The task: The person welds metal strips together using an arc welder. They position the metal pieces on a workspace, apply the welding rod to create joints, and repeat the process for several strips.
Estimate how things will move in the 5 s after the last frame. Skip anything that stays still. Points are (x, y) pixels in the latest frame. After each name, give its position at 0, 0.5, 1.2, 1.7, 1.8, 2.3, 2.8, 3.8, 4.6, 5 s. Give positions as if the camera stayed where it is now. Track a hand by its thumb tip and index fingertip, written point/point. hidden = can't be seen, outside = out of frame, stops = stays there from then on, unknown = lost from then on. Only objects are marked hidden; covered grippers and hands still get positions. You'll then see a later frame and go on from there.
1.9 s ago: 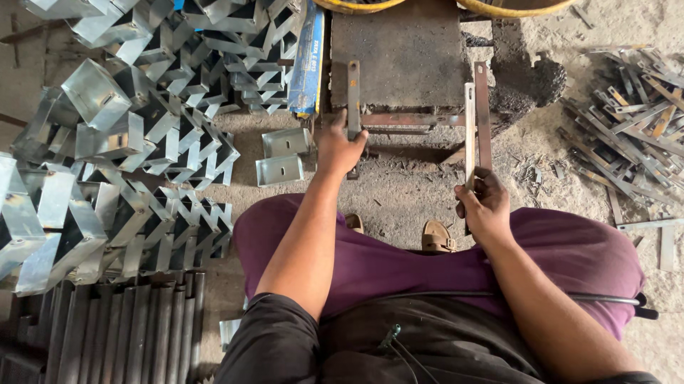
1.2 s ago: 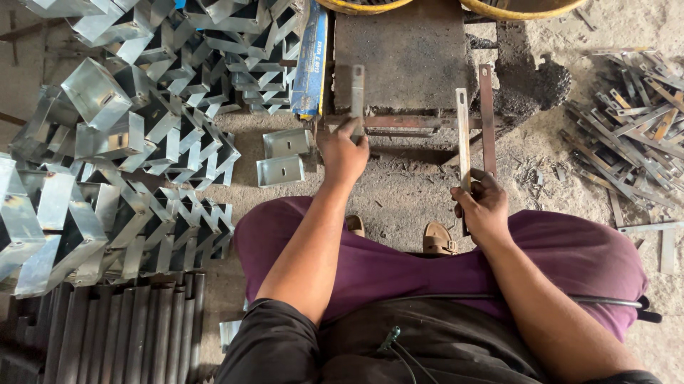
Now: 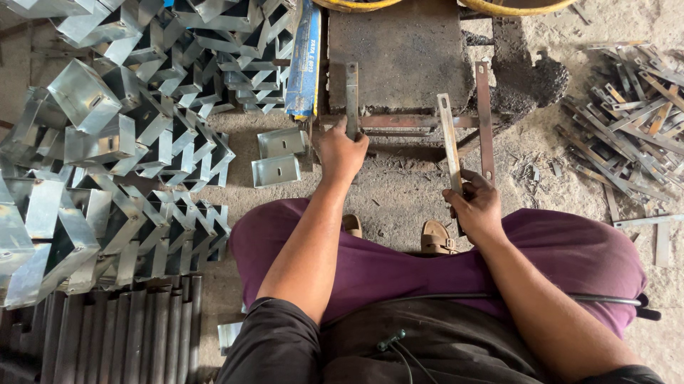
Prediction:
rust-streaked flat metal strip with end holes: (452, 162) (453, 163) (460, 161) (490, 125) (479, 123) (472, 122) (476, 116) (474, 123) (485, 132) (485, 136)
left hand: (363, 135)/(357, 128) (365, 134)/(351, 121) (366, 136)/(345, 116) (341, 113)/(322, 102) (339, 113)/(320, 102) (334, 115)/(319, 105) (332, 115)/(318, 106) (382, 87)/(369, 75) (508, 14)/(497, 7) (504, 6)/(496, 9)
right hand: (447, 193)/(457, 174) (447, 191)/(459, 171) (453, 186)/(463, 166) (487, 147)/(495, 130) (475, 148)/(486, 133) (470, 142)/(481, 126) (472, 138)/(483, 121) (468, 177)/(482, 178) (483, 160)/(495, 163) (490, 156)/(494, 150)

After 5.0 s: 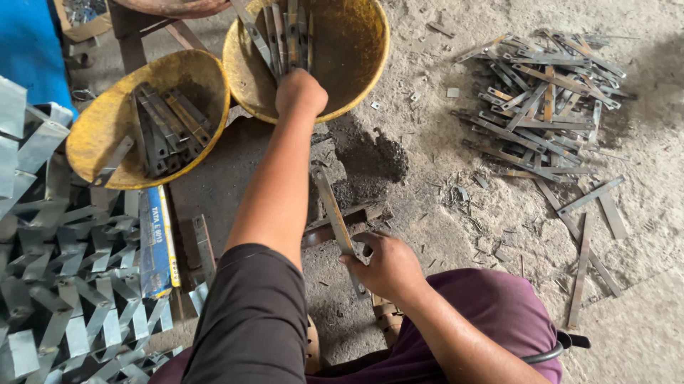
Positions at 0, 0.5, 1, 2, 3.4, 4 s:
rust-streaked flat metal strip with end holes: (340, 230) (338, 237) (331, 220) stops
flat metal strip with orange rust patches: (293, 45) (269, 184) (280, 236) (301, 335) (274, 242) (275, 238)
left hand: (310, 85)/(308, 87) (294, 186)/(300, 176) (317, 343)/(313, 341) (309, 344)/(300, 328) (277, 251)/(274, 237) (280, 246)/(274, 232)
right hand: (343, 260)/(355, 239) (342, 259)/(350, 236) (298, 358)/(300, 330) (303, 327)/(326, 324) (381, 218)/(384, 205) (361, 233)/(365, 219)

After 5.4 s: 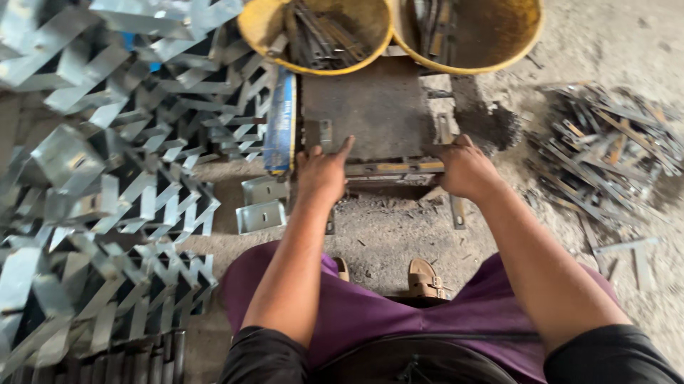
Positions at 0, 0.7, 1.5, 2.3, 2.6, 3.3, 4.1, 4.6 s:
black welding electrode holder with cable: hidden hidden hidden (640, 322) outside (535, 219) (542, 218) (538, 213)
left hand: (341, 173)/(353, 137) (335, 167)/(351, 137) (397, 202)/(399, 165) (392, 200)/(394, 162) (391, 202)/(390, 161) (384, 199)/(381, 160) stops
right hand: (438, 180)/(426, 143) (440, 172)/(420, 143) (585, 229)/(610, 219) (674, 303)/(657, 293) (680, 219)/(660, 208) (476, 219)/(517, 192) (480, 217)/(511, 194) (479, 215)/(505, 196)

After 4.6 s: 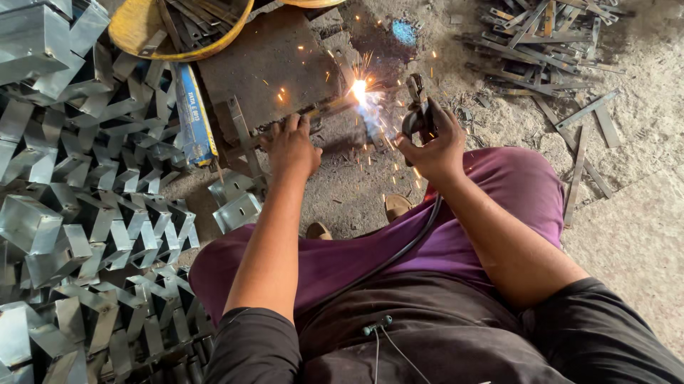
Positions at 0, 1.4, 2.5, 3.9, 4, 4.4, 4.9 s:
black welding electrode holder with cable: (421, 112) (429, 113) (287, 189) (236, 194) stops
left hand: (318, 152)/(304, 114) (322, 149)/(309, 112) (325, 151)/(310, 108) (326, 139)/(319, 110) stops
right hand: (401, 137)/(419, 109) (411, 127)/(419, 115) (297, 212)/(282, 166) (251, 208)/(217, 184) (251, 209)/(218, 184) (246, 211)/(218, 190) (253, 208)/(219, 182)

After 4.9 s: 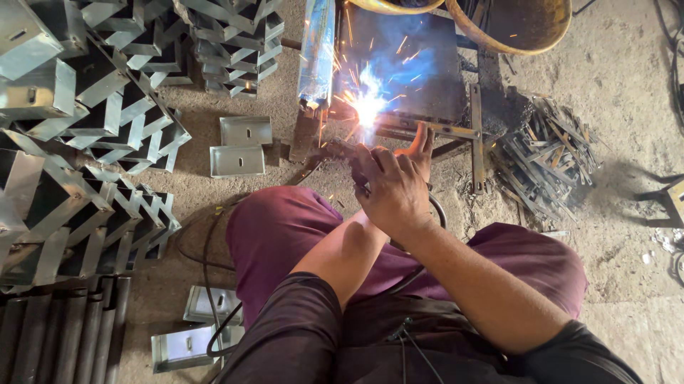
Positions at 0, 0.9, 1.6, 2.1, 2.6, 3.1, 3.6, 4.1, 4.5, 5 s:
grey flat metal strip with end holes: (366, 117) (366, 117) (366, 117) (375, 106) (405, 128) (407, 127) (424, 125) (421, 134) (419, 135) (415, 135)
rust-streaked flat metal strip with end holes: (477, 135) (477, 135) (477, 135) (488, 118) (395, 22) (398, 19) (434, 29) (428, 34) (428, 37) (421, 34)
flat metal strip with orange rust patches: (421, 125) (421, 125) (411, 129) (434, 112) (397, 80) (400, 79) (425, 82) (423, 79) (423, 79) (418, 76)
black welding electrode holder with cable: (361, 166) (386, 154) (542, 197) (527, 186) (483, 161) (507, 169) (492, 167) stops
left hand: (421, 162)/(431, 134) (418, 160)/(424, 132) (419, 133)/(416, 128) (424, 120)/(426, 113) (402, 88)/(402, 81) (407, 85)/(405, 78) (427, 90)/(428, 81) (426, 90)/(425, 83) (427, 90)/(422, 84) (421, 89)/(419, 80)
right hand: (362, 187)/(361, 146) (382, 157)/(391, 139) (571, 185)/(551, 182) (541, 176)/(531, 171) (462, 188)/(496, 156) (488, 197)/(516, 160) (474, 196)/(493, 159) stops

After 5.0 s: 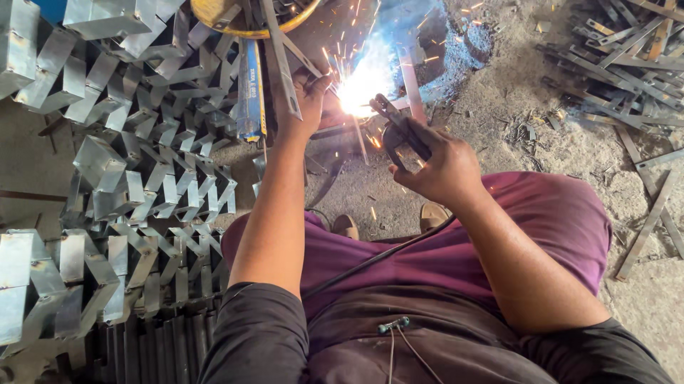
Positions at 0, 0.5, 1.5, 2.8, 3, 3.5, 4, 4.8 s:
grey flat metal strip with end holes: (356, 119) (357, 121) (217, 60) (270, 40) (271, 38) (271, 35) (271, 35) (240, 103)
rust-streaked flat metal strip with end holes: (279, 45) (280, 46) (348, 107) (355, 114) (355, 113) (356, 112) (354, 113) (388, 171)
flat metal strip with orange rust patches: (315, 71) (316, 72) (289, 85) (314, 62) (315, 60) (315, 60) (314, 60) (318, 128)
black welding electrode holder with cable: (403, 128) (404, 129) (430, 112) (403, 119) (403, 118) (405, 117) (405, 119) (625, 215)
left hand: (328, 79)/(324, 72) (328, 82)/(324, 73) (310, 90)/(309, 91) (334, 91)/(331, 81) (331, 82)/(330, 78) (332, 81)/(331, 77) (331, 78)/(331, 76) (337, 147)/(349, 132)
right hand: (392, 170)/(411, 117) (392, 171)/(413, 117) (413, 154)/(442, 103) (390, 169)/(414, 114) (391, 167)/(415, 114) (391, 166)/(416, 112) (393, 164)/(415, 112) (653, 217)/(628, 207)

